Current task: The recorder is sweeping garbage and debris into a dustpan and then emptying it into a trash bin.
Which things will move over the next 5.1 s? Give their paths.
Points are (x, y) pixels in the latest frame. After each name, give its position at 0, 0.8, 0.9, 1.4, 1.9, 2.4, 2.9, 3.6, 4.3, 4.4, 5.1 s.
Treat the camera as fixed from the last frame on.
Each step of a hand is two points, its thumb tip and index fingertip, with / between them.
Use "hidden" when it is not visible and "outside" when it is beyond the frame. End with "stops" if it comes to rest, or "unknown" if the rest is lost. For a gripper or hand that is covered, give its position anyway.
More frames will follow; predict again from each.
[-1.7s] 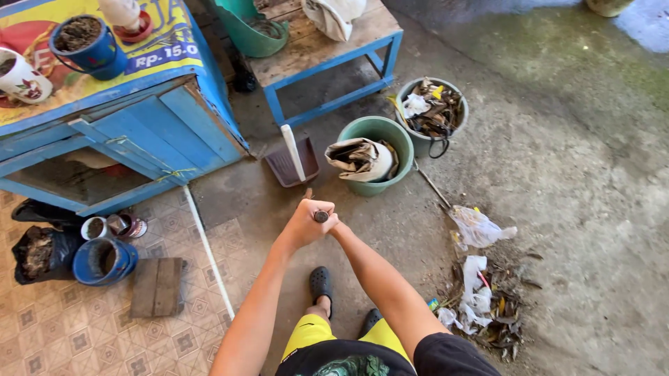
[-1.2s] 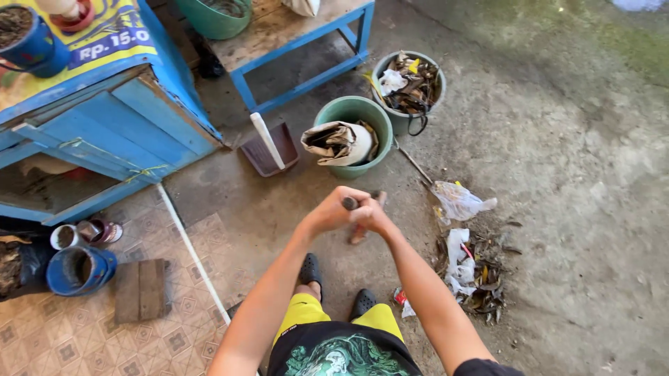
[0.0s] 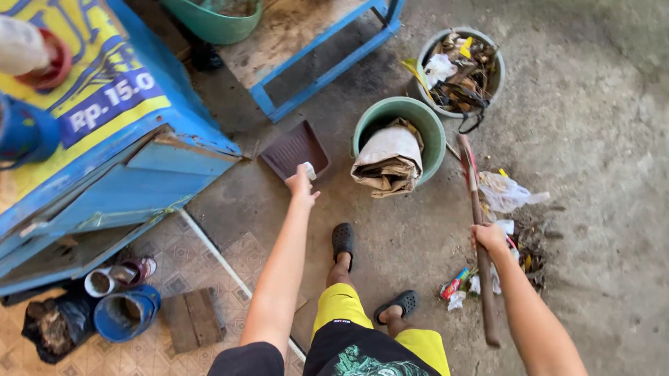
broom with red head and brown handle: (477, 209) (511, 221) (511, 220) (550, 262) (551, 281) (603, 282) (587, 296) (562, 288) (528, 279) (528, 281) (521, 305)
mauve dustpan with white handle: (295, 154) (351, 180) (360, 193) (414, 240) (494, 278) (498, 277) (493, 256) (489, 237) (482, 232) (486, 231) (475, 233)
translucent plastic bag: (507, 193) (507, 193) (507, 193) (507, 193) (507, 193) (507, 193) (556, 217) (512, 222) (504, 216) (509, 220) (481, 233)
thin wooden stick: (455, 153) (455, 153) (455, 153) (455, 153) (455, 153) (455, 153) (455, 153) (455, 153) (455, 153) (455, 153) (499, 181)
clear plastic cup: hidden hidden hidden (468, 205) (468, 205) (468, 205) (468, 205) (453, 230) (478, 235) (478, 235) hidden
crumpled white plastic strip: (505, 238) (505, 238) (505, 238) (505, 238) (505, 238) (505, 238) (505, 238) (531, 269) (537, 263) stops
left hand: (305, 165)/(306, 173) (347, 223)/(349, 224) (356, 232)/(357, 232) (416, 285)/(415, 287) (472, 318)/(468, 317) (479, 308)/(477, 305) (469, 291)/(466, 290) (463, 258)/(459, 257) (463, 258)/(457, 256) stops
right hand: (472, 228)/(471, 231) (509, 254)/(515, 245) (508, 246)/(513, 240) (561, 297)/(562, 286) (558, 310)/(561, 296) (600, 319)/(604, 306) (580, 314)/(578, 310) (551, 319)/(558, 309) (525, 292)/(526, 290) (524, 301)/(528, 295) (525, 336)/(529, 319)

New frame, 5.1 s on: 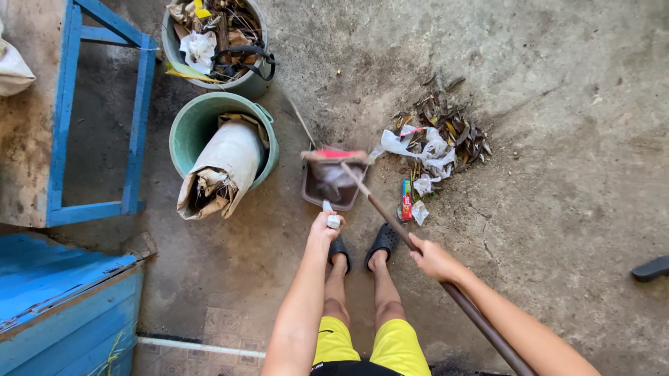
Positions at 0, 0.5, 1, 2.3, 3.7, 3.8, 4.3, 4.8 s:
broom with red head and brown handle: (393, 225) (391, 180) (405, 224) (425, 163) (401, 163) (393, 168) (374, 190) (386, 195)
mauve dustpan with white handle: (332, 183) (335, 183) (334, 185) (342, 197) (85, 149) (68, 155) (67, 165) (92, 166)
translucent plastic bag: (334, 180) (333, 187) (333, 187) (340, 196) (131, 121) (121, 124) (147, 131) (185, 143)
thin wooden stick: (303, 125) (316, 126) (316, 126) (295, 131) outside outside (130, 20) (217, 79)
small yellow wrapper: (374, 76) (374, 76) (374, 76) (321, 161) (101, 84) (92, 87) (138, 104) hidden
left hand: (337, 209)/(334, 209) (333, 217)/(332, 217) (333, 218)/(331, 218) (359, 298)/(352, 281) (155, 250)/(152, 245) (140, 255)/(131, 251) (143, 271)/(128, 252) (179, 259)/(146, 244)
right hand: (411, 252)/(410, 231) (401, 208)/(403, 188) (431, 266)/(430, 242) (447, 200)/(440, 180) (416, 203)/(412, 182) (405, 206)/(402, 184) (387, 228)/(390, 201) (397, 233)/(397, 211)

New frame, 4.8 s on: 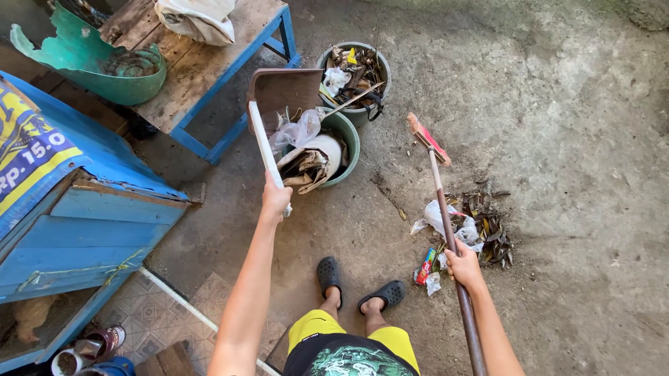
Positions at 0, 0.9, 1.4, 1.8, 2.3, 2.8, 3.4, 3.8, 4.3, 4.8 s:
broom with red head and brown handle: (446, 220) (435, 220) (442, 229) (488, 248) (553, 257) (532, 257) (532, 283) (547, 291) (499, 306) (489, 261)
mauve dustpan with white handle: (284, 104) (313, 75) (330, 82) (410, 92) (479, 218) (432, 238) (438, 232) (438, 240) (434, 241) (416, 238)
crumpled white plastic strip: (447, 223) (447, 223) (447, 223) (447, 223) (447, 223) (447, 223) (477, 232) (484, 231) (476, 233) (454, 228)
pile of dry leaves: (484, 225) (484, 225) (484, 225) (484, 225) (484, 225) (492, 222) (498, 231) (484, 234) (453, 230) (440, 214)
left hand: (289, 190)/(272, 169) (307, 207)/(295, 172) (317, 216)/(303, 182) (368, 228)/(355, 193) (452, 287)/(446, 269) (424, 283)/(419, 278) (412, 258)/(408, 256) (404, 260)/(401, 259) (407, 254)/(404, 253) (391, 246)/(386, 245)
right hand: (444, 250)/(448, 236) (436, 252)/(444, 236) (441, 258)/(444, 244) (483, 278)/(491, 263) (547, 275)/(552, 265) (527, 265)/(530, 262) (536, 303)/(534, 292) (540, 304)/(546, 301) (501, 321)/(507, 308) (491, 278)/(496, 267)

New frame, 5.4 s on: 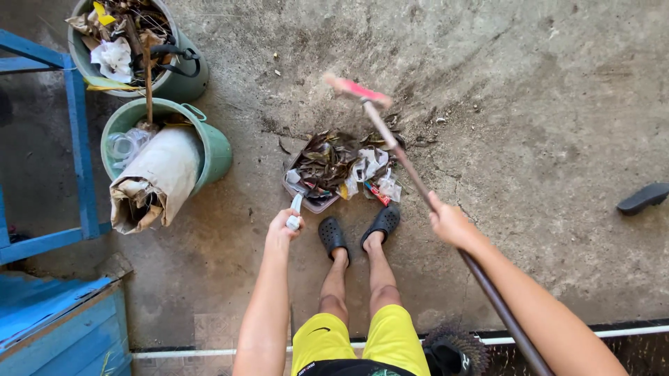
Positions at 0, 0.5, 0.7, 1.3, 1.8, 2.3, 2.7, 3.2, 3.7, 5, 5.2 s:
broom with red head and brown handle: (418, 185) (418, 233) (395, 230) (409, 205) (404, 218) (387, 148) (330, 71) (173, 38) (111, 83) (143, 92) (148, 98)
mauve dustpan with white handle: (316, 180) (321, 183) (317, 178) (317, 177) (310, 180) (265, 133) (125, 101) outside outside outside outside
crumpled white plastic strip: (366, 167) (369, 179) (330, 190) (332, 183) (325, 186) (285, 140) (169, 105) outside outside (14, 127) (13, 148)
pile of dry leaves: (326, 162) (328, 163) (321, 162) (324, 158) (316, 156) (272, 103) (134, 55) outside outside (85, 143) (82, 155)
left hand: (299, 211)/(298, 211) (307, 210)/(304, 208) (304, 211)/(302, 209) (304, 210)/(302, 210) (299, 242)/(301, 240) (282, 258)/(287, 251) (225, 247)/(230, 233) (123, 279)/(115, 254) (88, 313)/(44, 299) (153, 307)/(105, 281) (149, 309)/(98, 283)
right hand: (432, 216)/(430, 192) (424, 248)/(424, 231) (413, 264)/(412, 240) (416, 232)/(416, 210) (423, 263)/(423, 235) (425, 205)/(420, 171) (370, 127)/(359, 82) (226, 84)/(206, 37) (176, 117)/(156, 83) (188, 122)/(173, 89) (190, 125)/(173, 94)

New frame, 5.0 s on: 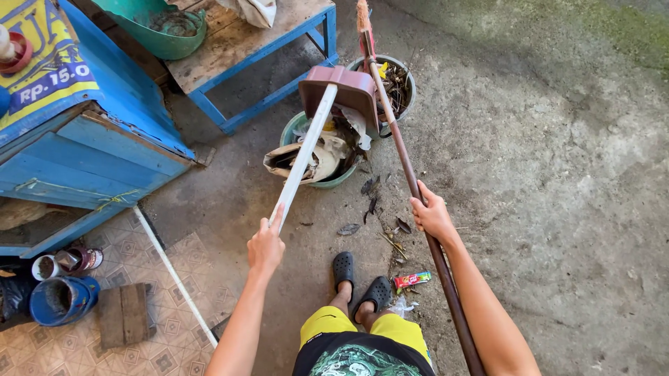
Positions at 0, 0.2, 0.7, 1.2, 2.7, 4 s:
broom with red head and brown handle: (408, 169) (405, 172) (417, 185) (414, 225) (480, 239) (499, 264)
mauve dustpan with white handle: (338, 96) (327, 89) (299, 104) (279, 86) (318, 129) (394, 209)
crumpled white plastic strip: (355, 127) (345, 132) (349, 140) (349, 153) stops
left hand: (274, 238)/(281, 204) (273, 237)/(280, 202) (275, 254)/(270, 217) (282, 253)/(267, 216) (312, 302)/(290, 264) outside/(394, 374)
right hand: (409, 201)/(416, 180) (408, 202)/(414, 181) (436, 231)/(434, 211) (425, 250)/(421, 233) (488, 285)/(490, 260) (510, 284)/(509, 275)

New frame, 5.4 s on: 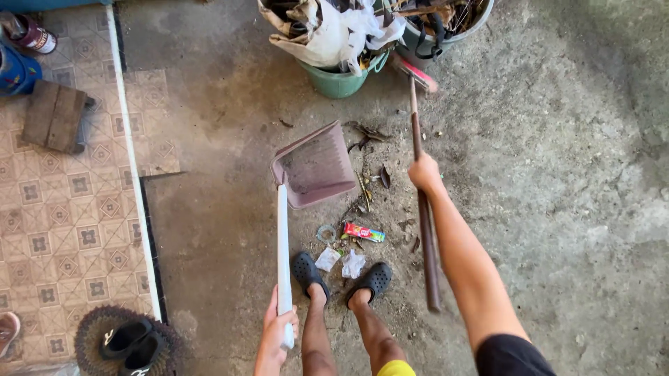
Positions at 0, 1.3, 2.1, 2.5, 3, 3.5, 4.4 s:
broom with red head and brown handle: (419, 157) (419, 252) (353, 197) (428, 256) (478, 185) (421, 283) (414, 296)
mauve dustpan with white handle: (313, 165) (314, 217) (261, 248) (271, 244) (350, 205) (341, 205) (341, 212)
left hand: (294, 313)/(279, 283) (304, 289)/(301, 286) (286, 334)/(280, 330) (299, 322)/(292, 319) (321, 300)/(319, 294) (305, 259)/(302, 260) (288, 261)/(287, 258)
right hand: (417, 163)/(420, 159) (436, 284)/(435, 260) (352, 205)/(349, 186) (476, 296)/(468, 273) (473, 192)/(475, 188) (422, 311)/(426, 299) (406, 324)/(412, 313)

